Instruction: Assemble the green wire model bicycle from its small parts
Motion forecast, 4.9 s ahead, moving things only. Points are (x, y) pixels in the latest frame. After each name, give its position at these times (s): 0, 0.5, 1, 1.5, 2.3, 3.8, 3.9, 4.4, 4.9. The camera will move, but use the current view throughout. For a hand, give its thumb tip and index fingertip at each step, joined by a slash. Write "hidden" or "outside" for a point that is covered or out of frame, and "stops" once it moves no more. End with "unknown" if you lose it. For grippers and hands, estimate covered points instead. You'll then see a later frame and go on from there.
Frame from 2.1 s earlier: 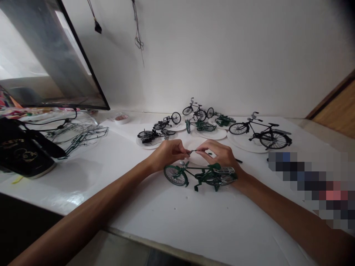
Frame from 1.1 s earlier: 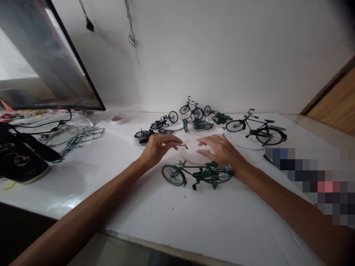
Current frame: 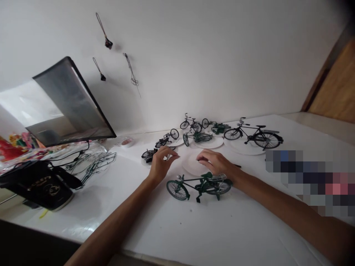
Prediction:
small silver handlebar piece: (179, 156) (189, 163) (192, 163) (193, 165) (193, 168) (191, 163) stops
left hand: (178, 155)/(177, 156) (190, 164)/(188, 164) (191, 167)/(193, 167) (192, 168)/(192, 164) (192, 172)/(193, 168) (190, 165)/(189, 159) (190, 166)/(188, 159) (190, 165)/(187, 164) (188, 163)/(186, 163)
right hand: (200, 160)/(197, 162) (194, 165)/(192, 165) (194, 167)/(193, 163) (194, 171)/(193, 168) (196, 168)/(195, 163) (196, 165)/(193, 160) (196, 164)/(193, 160) (197, 164)/(196, 165) (197, 162)/(196, 163)

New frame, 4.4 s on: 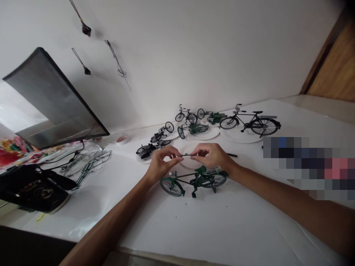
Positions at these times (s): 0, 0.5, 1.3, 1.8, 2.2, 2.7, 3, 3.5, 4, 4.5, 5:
small silver handlebar piece: (186, 155) (185, 154) (185, 153) (186, 154) (186, 152) (185, 150) (184, 151) (182, 157) (206, 134) (219, 182) (244, 191)
left hand: (183, 158)/(180, 157) (181, 156)/(180, 157) (182, 157)/(181, 157) (183, 158)/(181, 157) (182, 157)/(182, 155) (181, 155)/(180, 150) (181, 156)/(181, 150) (180, 153)/(181, 156) (161, 153)/(166, 152) (155, 212)/(158, 186) (164, 258)/(148, 205)
right hand: (191, 157)/(191, 157) (191, 154)/(191, 156) (191, 154)/(193, 156) (191, 154)/(192, 157) (191, 151)/(189, 152) (190, 154)/(188, 152) (191, 156)/(184, 147) (192, 162)/(184, 161) (212, 133)/(210, 129) (236, 196)/(229, 193) (258, 209)/(259, 201)

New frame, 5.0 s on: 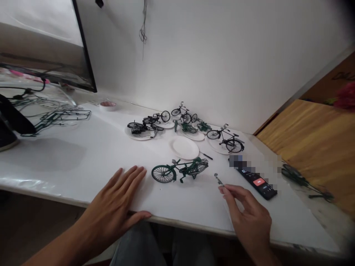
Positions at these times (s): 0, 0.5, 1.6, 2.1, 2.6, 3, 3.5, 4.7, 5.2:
green model bicycle: (179, 171) (179, 171) (184, 164) (184, 164) (183, 162) (189, 164) (201, 174) (190, 145) (190, 147)
small silver handlebar piece: (219, 180) (219, 173) (180, 153) (181, 153) (179, 152) (187, 154) (203, 160) (187, 130) (185, 132)
left hand: (150, 214)/(151, 171) (152, 212)/(153, 166) (178, 170)/(180, 164) (178, 170)/(181, 163) (176, 166)/(180, 162) (183, 165)/(187, 158) (197, 168)/(199, 165) (183, 135)/(184, 134) (182, 137)/(183, 136)
right hand: (224, 191)/(226, 187) (227, 184)/(226, 180) (191, 166)/(182, 157) (190, 166)/(183, 159) (186, 164)/(182, 155) (194, 163)/(191, 150) (207, 164)/(204, 159) (199, 126)/(202, 125) (199, 125)/(203, 124)

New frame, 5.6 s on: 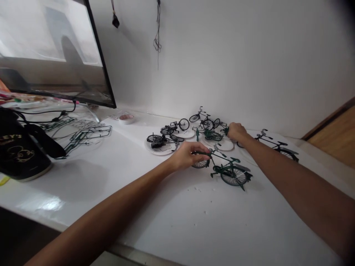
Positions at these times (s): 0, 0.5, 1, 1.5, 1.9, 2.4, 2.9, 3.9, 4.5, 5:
small silver handlebar piece: (214, 149) (214, 150) (214, 149) (209, 148) (203, 149) stops
dark green miniature pannier bag: hidden (227, 131) (229, 131) (247, 127) (226, 184) (232, 192) (223, 200) stops
small dark green bar part: hidden hidden hidden hidden (218, 195) (229, 206) (235, 191) (238, 193) (238, 191) (230, 183)
left hand: (210, 158)/(210, 155) (210, 161)/(209, 157) (209, 161)/(209, 156) (205, 158)/(204, 155) (226, 179)/(218, 180) (218, 196)/(222, 199) (225, 194)/(226, 194) (237, 192)/(235, 187) (237, 195)/(232, 191) (230, 193)/(230, 186)

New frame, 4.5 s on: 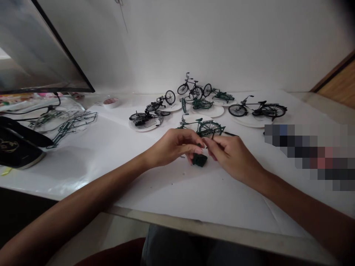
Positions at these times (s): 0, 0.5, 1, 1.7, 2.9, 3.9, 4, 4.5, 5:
dark green miniature pannier bag: (199, 160) (199, 160) (199, 160) (199, 160) (199, 160) (204, 155) (207, 152) (198, 146) (198, 147)
small dark green bar part: (203, 145) (198, 140) (193, 142) (193, 144) (196, 140) (189, 147) stops
left hand: (204, 150)/(203, 148) (201, 151)/(203, 145) (201, 148)/(206, 145) (202, 149)/(203, 149) (196, 157)/(203, 133) (183, 140)/(179, 146) (184, 139)/(180, 144) (201, 159)/(209, 139) (203, 161)/(209, 139)
right hand: (203, 139)/(215, 155) (205, 142)/(204, 150) (200, 148)/(193, 151) (202, 148)/(204, 161) (205, 142)/(202, 142) (203, 159)/(197, 146) (206, 156)/(201, 142) (201, 149)/(190, 138) (202, 152)/(190, 141)

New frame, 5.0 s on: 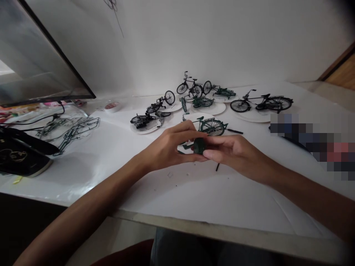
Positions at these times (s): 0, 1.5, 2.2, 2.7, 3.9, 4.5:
left hand: (206, 161)/(211, 138) (208, 162)/(214, 142) (211, 161)/(217, 141) (211, 162)/(219, 143) (211, 159)/(209, 140) (215, 163)/(209, 140)
right hand: (205, 151)/(192, 141) (206, 150)/(194, 144) (208, 150)/(195, 141) (212, 146)/(200, 145) (208, 150)/(193, 142) (208, 151)/(194, 141)

